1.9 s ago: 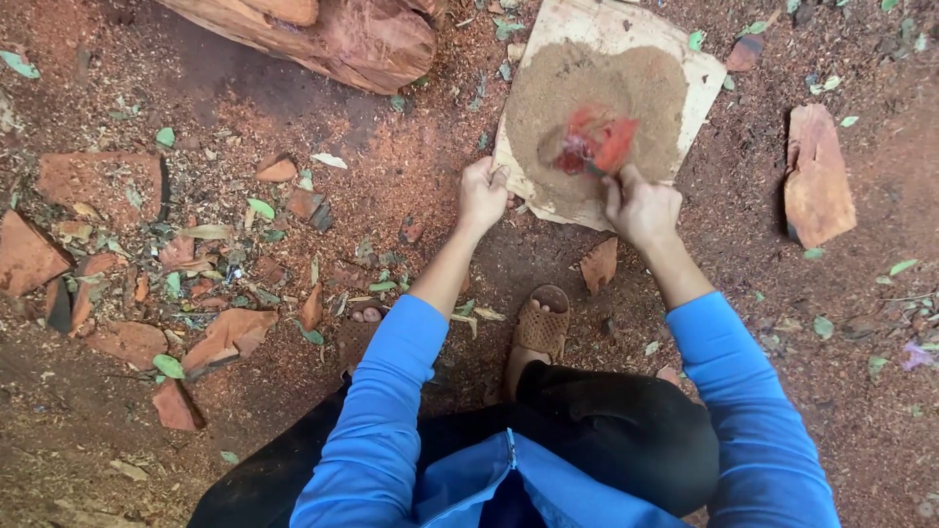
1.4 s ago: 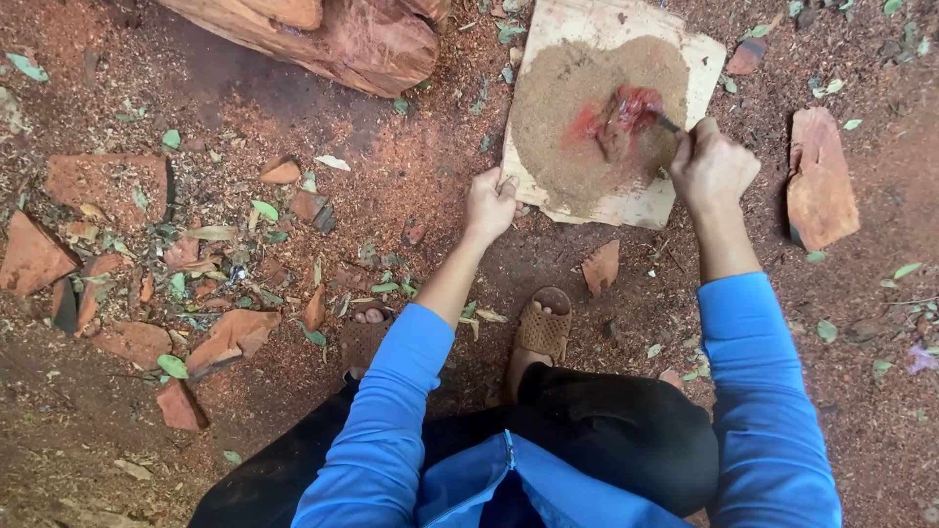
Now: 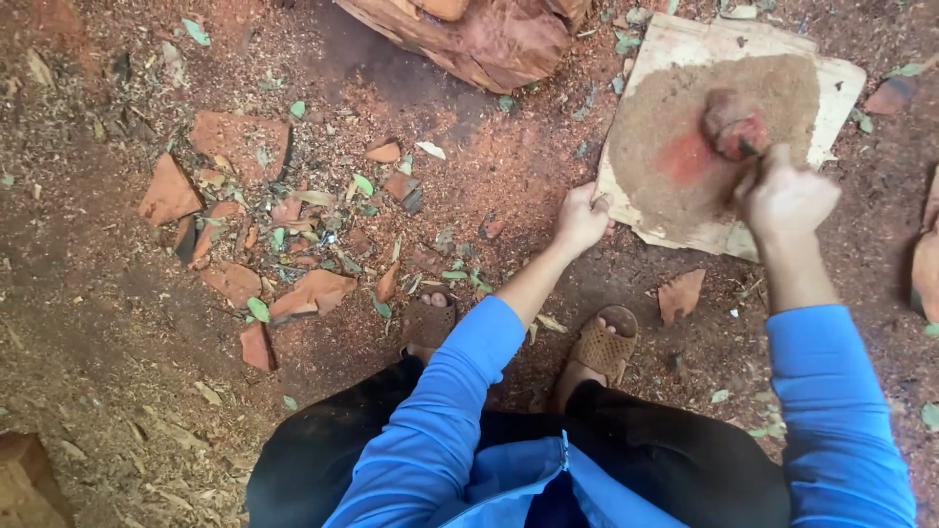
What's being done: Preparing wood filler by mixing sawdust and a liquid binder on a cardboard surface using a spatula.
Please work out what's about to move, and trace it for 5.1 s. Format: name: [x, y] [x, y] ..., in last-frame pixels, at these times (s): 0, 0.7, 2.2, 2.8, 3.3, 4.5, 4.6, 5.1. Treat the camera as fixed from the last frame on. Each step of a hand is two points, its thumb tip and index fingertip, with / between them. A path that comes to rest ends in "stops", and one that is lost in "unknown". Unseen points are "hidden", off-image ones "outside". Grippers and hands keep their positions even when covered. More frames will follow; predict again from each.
cardboard sheet with sawdust: [722, 135] [729, 133] [709, 141] [717, 140] [713, 136] [711, 137] [708, 133] [703, 139]
small spatula: [750, 148] [761, 137] [744, 186] [731, 170] [733, 163] [708, 187] [706, 190] [744, 144]
lump of red filler paste: [732, 126] [721, 126] [711, 160] [708, 148] [697, 150] [689, 155] [684, 158] [700, 131]
left hand: [604, 201]/[612, 194] [603, 200]/[609, 197] [608, 207]/[606, 216] [618, 211]/[622, 211] [603, 210]/[607, 217] [601, 206]/[607, 212] [600, 205]/[607, 211] [597, 212]/[601, 217]
right hand: [765, 149]/[768, 175] [782, 146]/[788, 162] [775, 203]/[775, 210] [741, 188]/[746, 193] [750, 175]/[761, 179] [714, 213]/[717, 220] [716, 215]/[725, 221] [750, 168]/[761, 169]

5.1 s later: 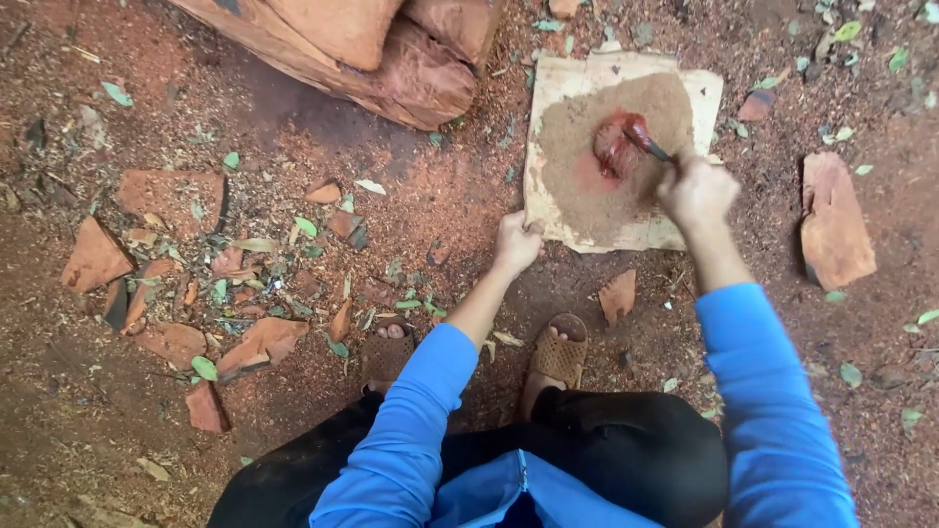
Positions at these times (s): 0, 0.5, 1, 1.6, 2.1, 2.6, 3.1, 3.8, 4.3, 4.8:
cardboard sheet with sawdust: [621, 150] [625, 167] [613, 156] [604, 157] [602, 151] [599, 152] [602, 150] [606, 150] [605, 148] [596, 145]
small spatula: [656, 151] [642, 208] [613, 204] [652, 169] [619, 200] [613, 185] [645, 155] [640, 156] [649, 169] [615, 195]
lump of red filler paste: [618, 144] [608, 184] [592, 182] [613, 156] [590, 171] [594, 172] [611, 151] [614, 159] [614, 157] [591, 172]
left hand: [540, 224]/[544, 229] [527, 214]/[529, 212] [557, 230]/[545, 229] [534, 221]/[533, 219] [541, 216]/[538, 217] [544, 218]/[542, 222] [547, 219]/[545, 225] stops
right hand: [664, 171]/[674, 171] [656, 225]/[659, 221] [627, 214]/[629, 214] [667, 182]/[673, 185] [633, 207]/[643, 208] [626, 193]/[637, 198] [650, 165]/[666, 170] [651, 168]/[664, 173] [661, 180]/[675, 185] [630, 204]/[641, 205]

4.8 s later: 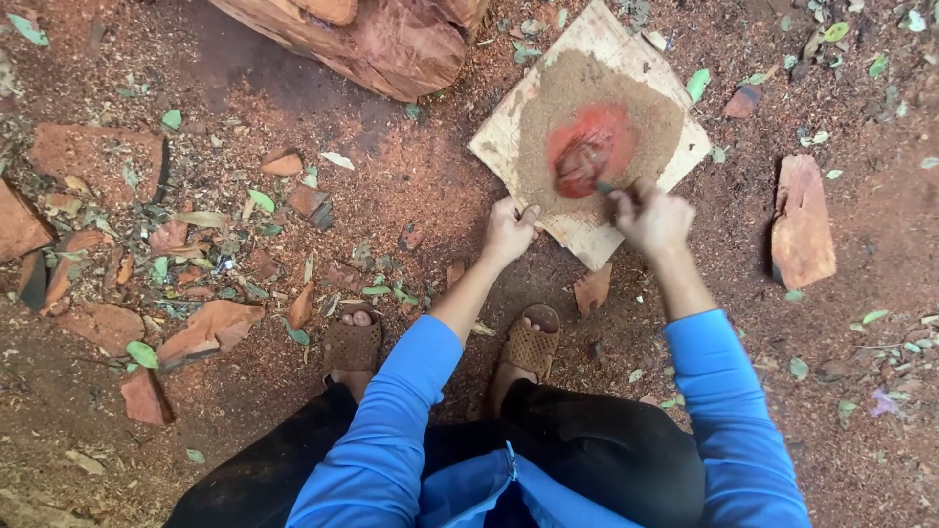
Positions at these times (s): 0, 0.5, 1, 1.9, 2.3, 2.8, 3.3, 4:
small spatula: [603, 188] [647, 136] [642, 164] [651, 177] [588, 195] [624, 163] [608, 209] [643, 159]
lump of red filler paste: [581, 161] [611, 136] [596, 152] [595, 160] [578, 165] [588, 157] [587, 174] [605, 155]
right hand: [619, 198]/[629, 200] [655, 150]/[668, 156] [659, 178]/[666, 180] [677, 198]/[674, 197] [598, 219]/[599, 217] [634, 173]/[641, 176] [620, 222]/[623, 219] [648, 166]/[658, 169]

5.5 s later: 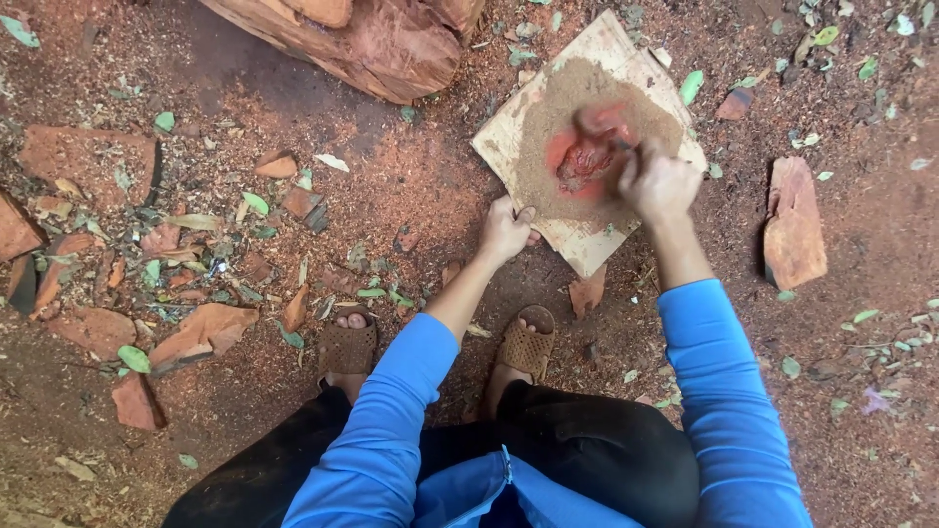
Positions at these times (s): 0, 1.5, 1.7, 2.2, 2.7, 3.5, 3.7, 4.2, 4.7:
small spatula: [621, 145] [625, 163] [642, 138] [590, 193] [614, 152] [617, 155] [592, 188] [616, 146] [618, 160]
lump of red filler paste: [587, 158] [587, 146] [595, 140] [583, 153] [585, 134] [581, 149] [580, 148] [580, 143] [579, 137]
right hand: [628, 155]/[641, 161] [638, 173]/[648, 178] [651, 149]/[663, 157] [602, 199]/[610, 201] [626, 163]/[636, 169] [624, 165]/[635, 168] [607, 196]/[616, 195] [623, 156]/[634, 162] [633, 171]/[640, 175]

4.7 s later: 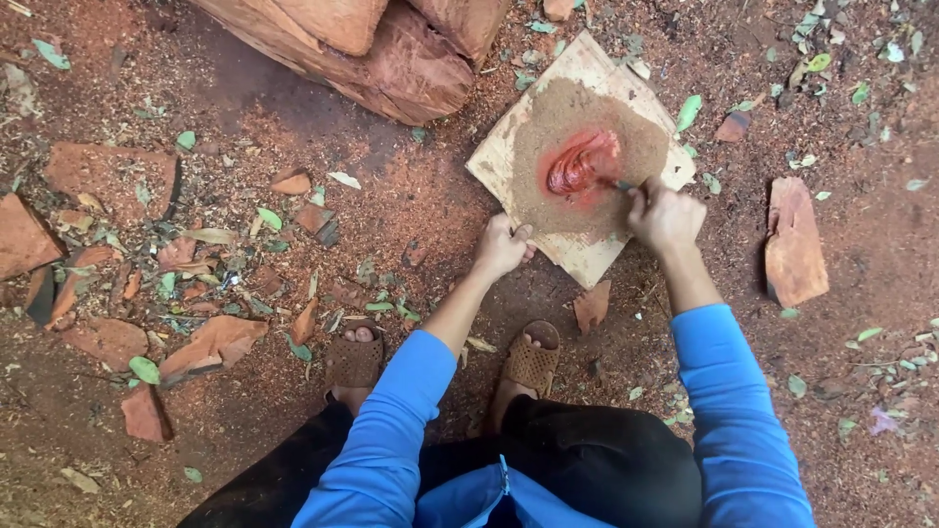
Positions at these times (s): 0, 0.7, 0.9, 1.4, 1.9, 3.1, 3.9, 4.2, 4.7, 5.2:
small spatula: [621, 185] [620, 197] [650, 167] [605, 226] [617, 202] [639, 196] [619, 199] [596, 225] [578, 234] [615, 209]
right hand: [635, 196]/[642, 200] [633, 204]/[643, 208] [667, 176]/[673, 184] [613, 239]/[619, 242] [628, 221]/[635, 223] [651, 210]/[658, 212] [629, 219]/[633, 218] [603, 231]/[612, 237] [590, 237]/[600, 243] [629, 218]/[633, 222]

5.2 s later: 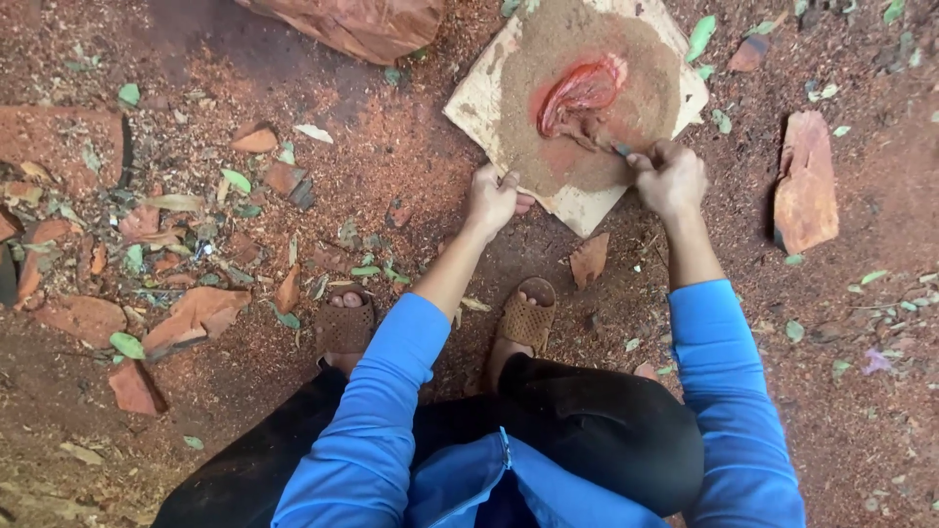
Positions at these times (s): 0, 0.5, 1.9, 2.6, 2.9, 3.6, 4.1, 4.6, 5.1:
small spatula: [618, 150] [589, 180] [608, 163] [587, 174] [641, 153] [647, 145] [610, 173] [596, 188] [634, 154]
right hand: [633, 160]/[637, 163] [608, 184]/[615, 187] [624, 176]/[622, 177] [607, 188]/[608, 198] [647, 173]/[648, 176] [654, 158]/[660, 163] [624, 184]/[625, 186] [609, 201]/[616, 204] [641, 171]/[645, 170]

